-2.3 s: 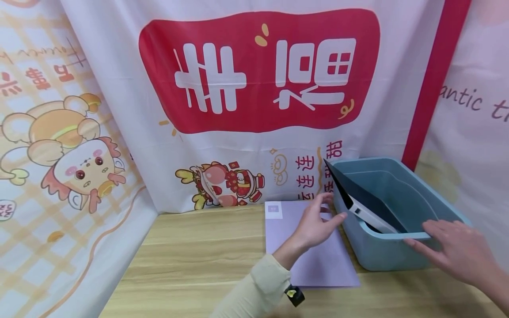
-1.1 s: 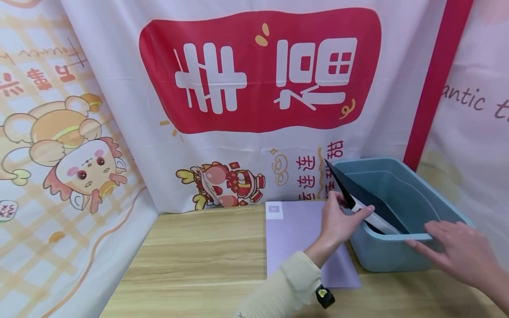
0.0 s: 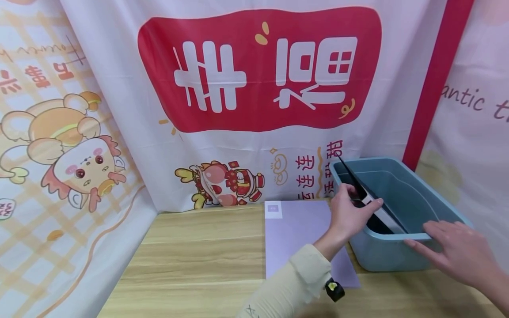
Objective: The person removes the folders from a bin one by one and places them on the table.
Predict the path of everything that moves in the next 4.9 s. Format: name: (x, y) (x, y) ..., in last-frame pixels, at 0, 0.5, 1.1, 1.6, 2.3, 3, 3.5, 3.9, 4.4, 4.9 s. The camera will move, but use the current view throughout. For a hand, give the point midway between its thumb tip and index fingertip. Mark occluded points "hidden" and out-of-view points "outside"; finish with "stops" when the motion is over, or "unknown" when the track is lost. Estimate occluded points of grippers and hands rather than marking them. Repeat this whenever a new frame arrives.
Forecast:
black folder with white spine: (374, 200) (374, 198) (373, 195) (370, 190) (367, 183) (361, 181) (357, 181) (353, 180) (345, 180) (338, 177)
left hand: (364, 195) (369, 203) (364, 196) (358, 194) (347, 189) (327, 174) (317, 173) (313, 173) (303, 172) (295, 171)

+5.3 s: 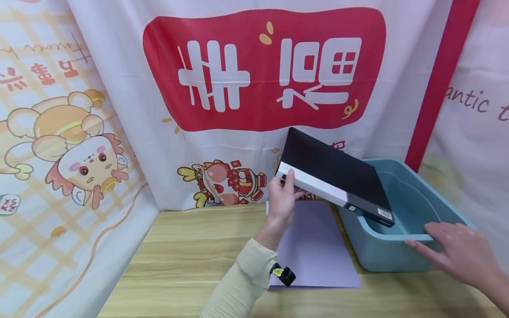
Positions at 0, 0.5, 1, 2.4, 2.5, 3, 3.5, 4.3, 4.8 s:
black folder with white spine: (335, 175) (326, 173) (318, 172) (295, 184) (293, 186) (284, 190) (268, 204) (253, 216) (242, 229)
left hand: (291, 170) (279, 169) (265, 168) (237, 170) (235, 170) (226, 173) (214, 180) (200, 189) (193, 196)

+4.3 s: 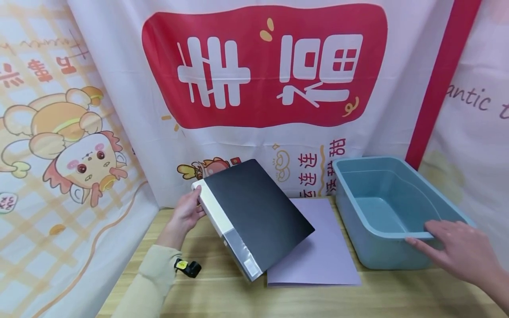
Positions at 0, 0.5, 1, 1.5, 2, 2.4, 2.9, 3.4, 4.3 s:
black folder with white spine: (253, 215) (242, 227) (235, 236) (230, 240) (224, 240) (219, 244) (223, 246) (226, 249) (228, 251)
left hand: (199, 187) (193, 194) (193, 197) (190, 198) (184, 198) (184, 200) (190, 201) (197, 210) (202, 216)

